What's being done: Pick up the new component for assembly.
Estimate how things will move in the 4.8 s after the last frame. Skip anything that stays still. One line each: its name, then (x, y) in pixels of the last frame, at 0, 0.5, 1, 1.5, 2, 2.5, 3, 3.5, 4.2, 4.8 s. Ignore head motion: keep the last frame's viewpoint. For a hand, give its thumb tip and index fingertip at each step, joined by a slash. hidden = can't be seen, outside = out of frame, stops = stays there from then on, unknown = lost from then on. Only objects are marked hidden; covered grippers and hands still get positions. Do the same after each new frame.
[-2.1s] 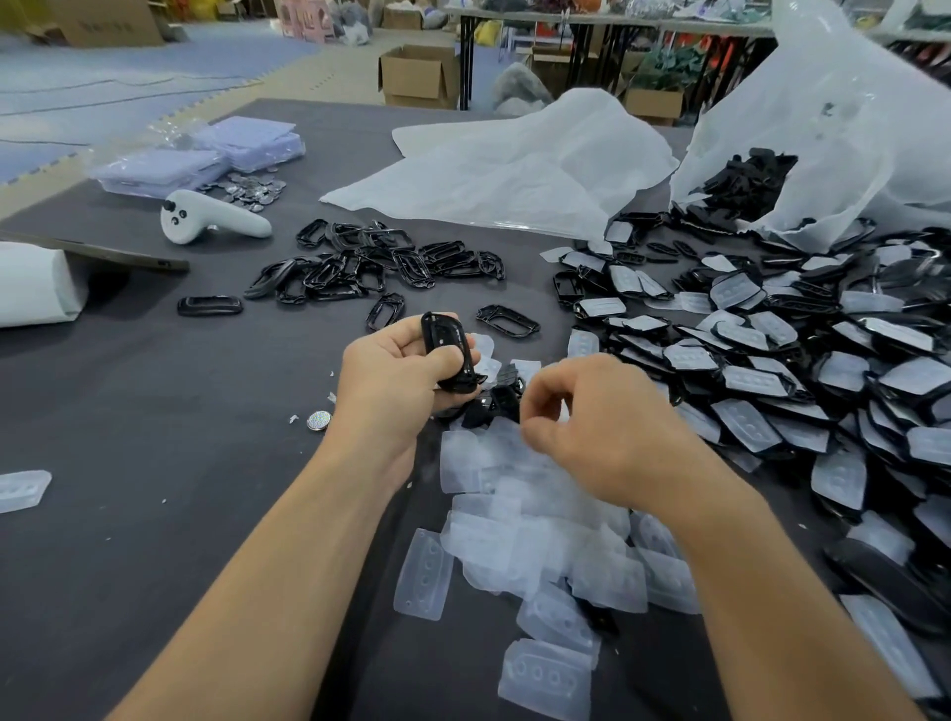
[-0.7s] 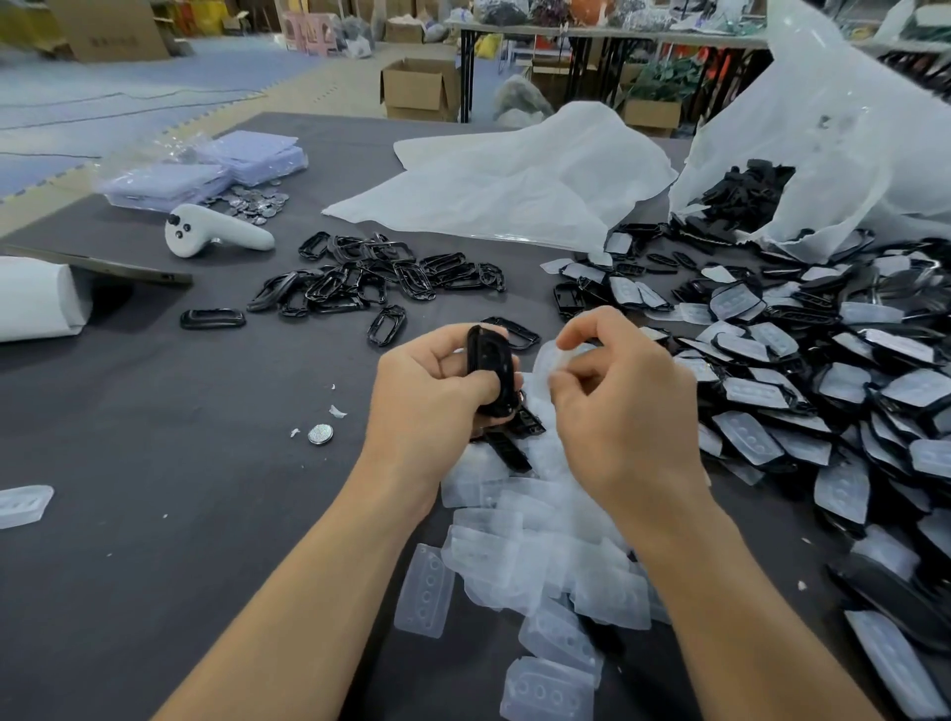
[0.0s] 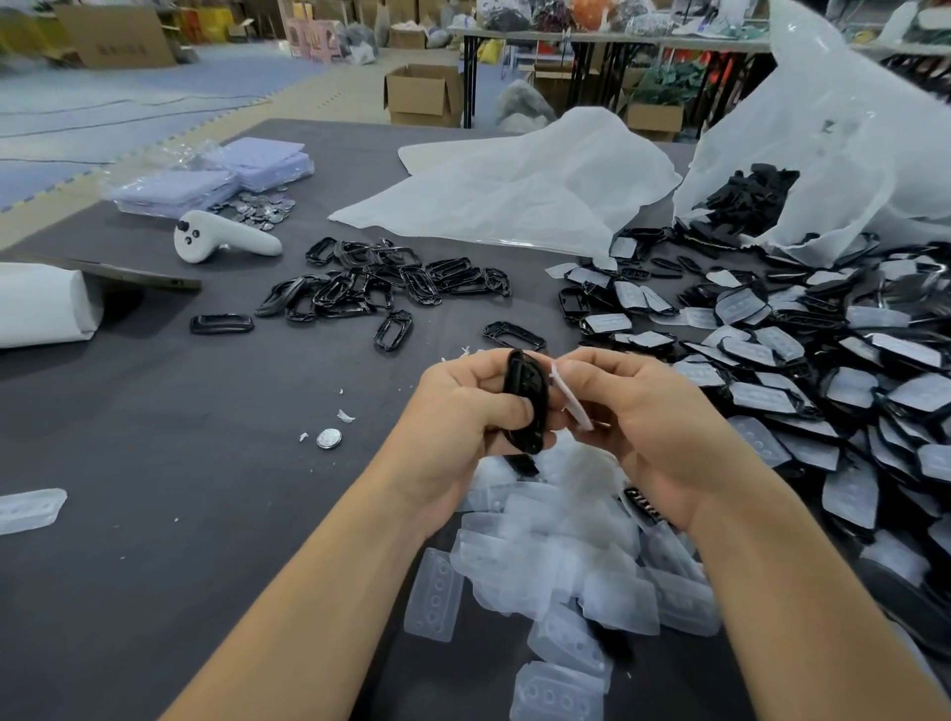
black key fob shell: (525, 401) (530, 395) (544, 390) (532, 383) (525, 399) (523, 394) (520, 379) (524, 373) (533, 383) (526, 386)
translucent silicone pad: (571, 398) (530, 392) (541, 385) (530, 375) (522, 399) (523, 389) (521, 376) (523, 373) (523, 380) (523, 387)
left hand: (525, 424)/(560, 379) (544, 379)/(557, 371) (526, 399)/(575, 370) (533, 406)/(558, 362) (518, 375)/(527, 360) (506, 368)/(524, 365) (501, 376)/(513, 361) (518, 390)/(530, 374) (525, 370)/(535, 374) (508, 362)/(519, 363)
right hand: (550, 378)/(548, 385) (540, 364)/(541, 379) (551, 350)/(556, 365) (545, 352)/(557, 370) (535, 371)/(543, 383) (534, 377)/(537, 384) (528, 397)/(532, 377) (560, 394)/(536, 359) (547, 390)/(524, 372) (523, 419)/(507, 362)

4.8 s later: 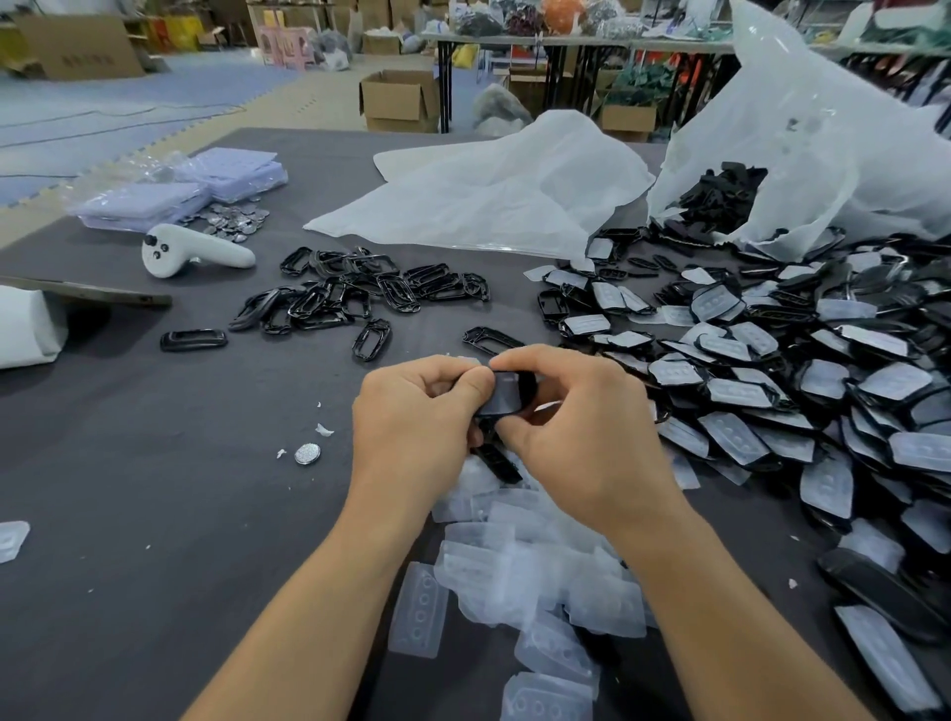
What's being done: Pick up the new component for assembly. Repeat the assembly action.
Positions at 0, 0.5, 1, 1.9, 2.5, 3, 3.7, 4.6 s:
glossy black key fob frame: (371, 340) (371, 340) (378, 340) (466, 346) (489, 354) (480, 349) (482, 336) (477, 438)
black button insert: hidden hidden (486, 430) (491, 362) (501, 373) (501, 362) (530, 365) (508, 414)
left hand: (486, 369)/(498, 369) (422, 370)/(432, 350) (370, 367)/(373, 326) (450, 370)/(465, 333) (454, 347)/(469, 346) (441, 337)/(448, 340) (439, 330)/(450, 332) (506, 374)/(490, 360)
right hand: (503, 426)/(485, 370) (633, 372)/(665, 311) (500, 430)/(467, 406) (509, 379)/(504, 367) (519, 366)/(515, 358) (518, 366)/(523, 348) (540, 356)/(547, 334) (514, 400)/(498, 398)

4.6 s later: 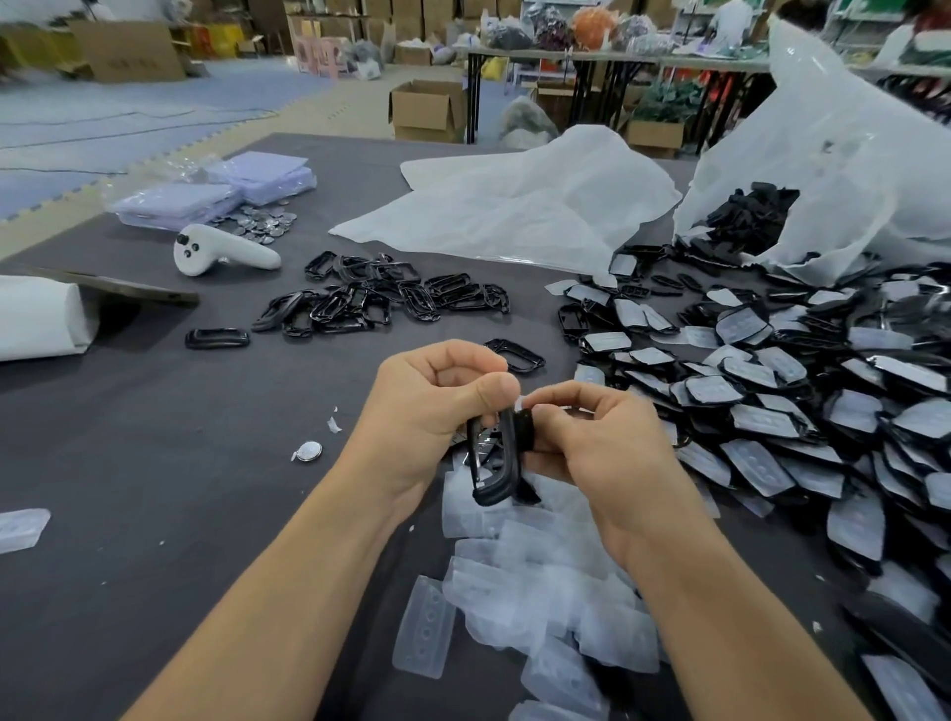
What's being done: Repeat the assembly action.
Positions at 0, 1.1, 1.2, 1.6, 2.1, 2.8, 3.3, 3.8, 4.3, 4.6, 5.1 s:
glossy black key fob frame: (493, 453) (535, 391) (531, 391) (539, 386) (526, 375) (528, 392) (528, 400) (522, 399) (552, 403) (498, 395) (474, 396)
black button insert: (525, 430) (535, 391) (532, 389) (541, 386) (526, 375) (528, 390) (528, 399) (522, 396) (508, 395) (500, 395) (475, 397)
left hand: (526, 389)/(510, 374) (519, 418)/(515, 399) (520, 425)/(521, 396) (529, 413)/(539, 385) (534, 411)/(531, 390) (525, 402)/(524, 381) (522, 384)/(523, 372) (520, 395)/(519, 355) (530, 375)/(546, 381) (493, 383)/(504, 372) (469, 380)/(486, 362)
right hand: (532, 416)/(515, 413) (541, 403)/(577, 314) (540, 405)/(561, 328) (545, 405)/(534, 379) (540, 389)/(531, 376) (539, 401)/(530, 398) (531, 396)/(531, 381) (524, 405)/(529, 382) (530, 413)/(522, 384) (551, 386)/(547, 352) (555, 428)/(561, 413)

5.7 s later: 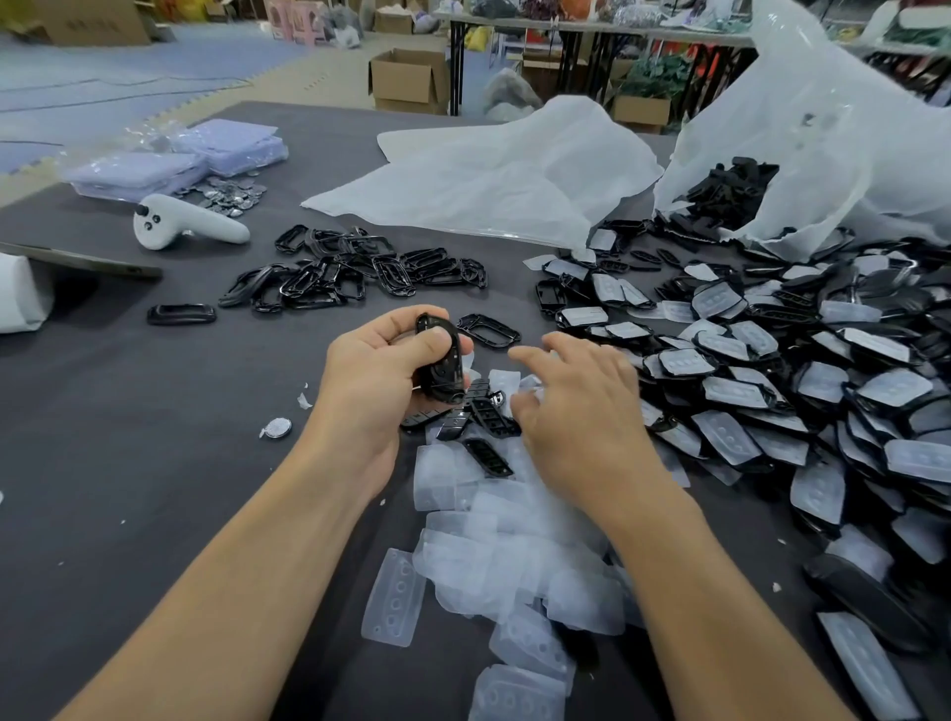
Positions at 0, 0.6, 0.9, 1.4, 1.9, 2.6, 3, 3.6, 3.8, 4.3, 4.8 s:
glossy black key fob frame: (438, 358) (442, 363) (451, 371) (466, 375) (462, 391) (473, 393) (486, 412) (502, 403) (500, 403) (486, 375) (483, 384)
black button insert: (440, 363) (443, 367) (453, 375) (466, 381) (462, 396) (473, 397) hidden hidden hidden hidden hidden
translucent silicone pad: hidden (511, 356) (520, 337) (514, 338) (495, 377) (530, 346) (491, 393) (498, 405) (497, 401) (486, 373) (483, 383)
left hand: (442, 337)/(447, 321) (447, 344)/(452, 325) (458, 352)/(464, 333) (476, 363)/(494, 336) (474, 374)/(494, 360) (475, 377)/(492, 362) (487, 361)/(518, 359) (488, 382)/(521, 368) (485, 403)/(520, 367) (481, 376)/(501, 341) (471, 366)/(488, 356)
right hand: (518, 380)/(512, 345) (524, 351)/(524, 356) (518, 366)/(531, 336) (523, 354)/(519, 354) (503, 372)/(501, 384) (549, 338)/(549, 324) (498, 371)/(498, 361) (498, 376)/(507, 364) (495, 369)/(514, 366) (497, 370)/(510, 383) (495, 375)/(504, 388)

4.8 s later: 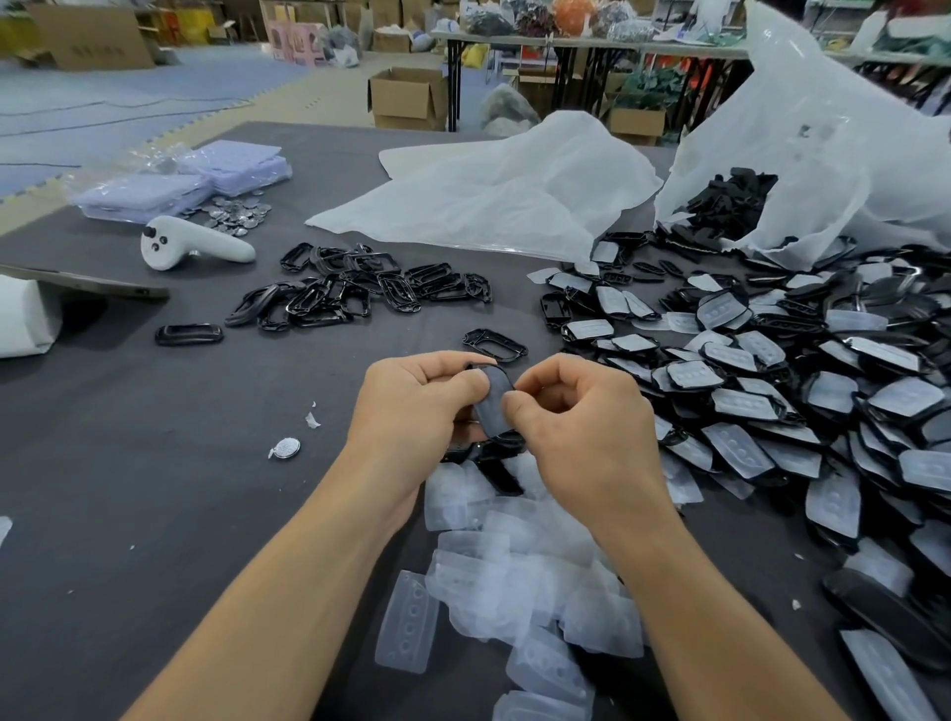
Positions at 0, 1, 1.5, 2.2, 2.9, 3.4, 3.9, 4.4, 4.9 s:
glossy black key fob frame: (492, 401) (500, 390) (512, 387) (511, 379) (503, 393) (504, 390) (497, 391) (515, 386) (518, 385)
translucent silicone pad: (492, 400) (501, 390) (513, 385) (512, 380) (506, 394) (506, 390) (497, 391) (514, 386) (515, 386)
left hand: (480, 383)/(496, 372) (484, 389)/(500, 383) (495, 394)/(504, 378) (514, 392)/(524, 361) (492, 375)/(508, 366) (491, 373)/(502, 359) (475, 368)/(482, 366) (480, 400)/(508, 388) (474, 401)/(512, 379)
right hand: (504, 392)/(514, 405) (504, 396)/(505, 389) (515, 401)/(513, 377) (515, 391)/(509, 380) (530, 403)/(501, 388) (531, 374)/(506, 372) (505, 408)/(507, 371) (531, 405)/(533, 369) (538, 405)/(540, 371)

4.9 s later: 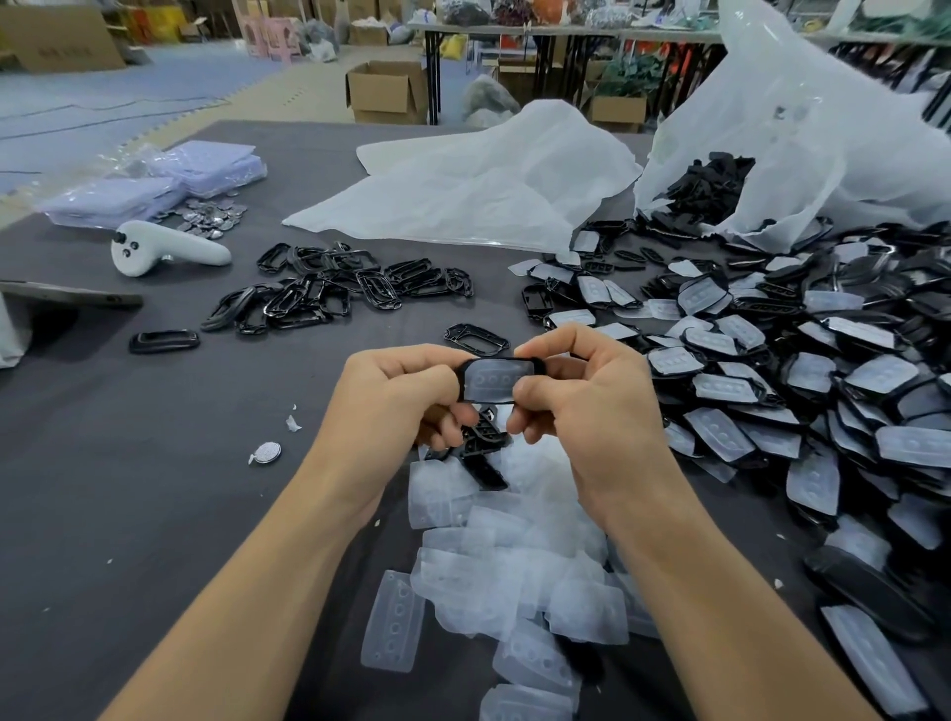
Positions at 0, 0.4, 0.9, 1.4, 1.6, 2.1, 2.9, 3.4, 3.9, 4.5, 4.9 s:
glossy black key fob frame: (499, 379) (494, 382) (511, 369) (509, 358) (508, 353) (509, 364) (502, 369) (535, 366) (534, 379) (523, 367) (516, 366)
translucent silicone pad: (496, 381) (492, 383) (508, 372) (509, 358) (508, 354) (509, 364) (507, 369) hidden hidden (521, 369) (529, 371)
left hand: (455, 398)/(493, 373) (466, 385)/(484, 374) (478, 392)/(507, 369) (506, 389)/(523, 346) (503, 372)/(518, 343) (491, 378)/(512, 384) (488, 373)/(508, 369) (558, 390)/(546, 334) (576, 384)/(553, 294) (484, 377)/(502, 369) (480, 376)/(497, 371)
right hand: (520, 398)/(520, 364) (515, 401)/(511, 368) (517, 370)/(520, 347) (500, 367)/(521, 347) (503, 360)/(526, 345) (509, 367)/(523, 351) (500, 374)/(508, 368) (516, 380)/(487, 380) (517, 364)/(491, 396) (533, 358)/(546, 350) (497, 379)/(510, 368)

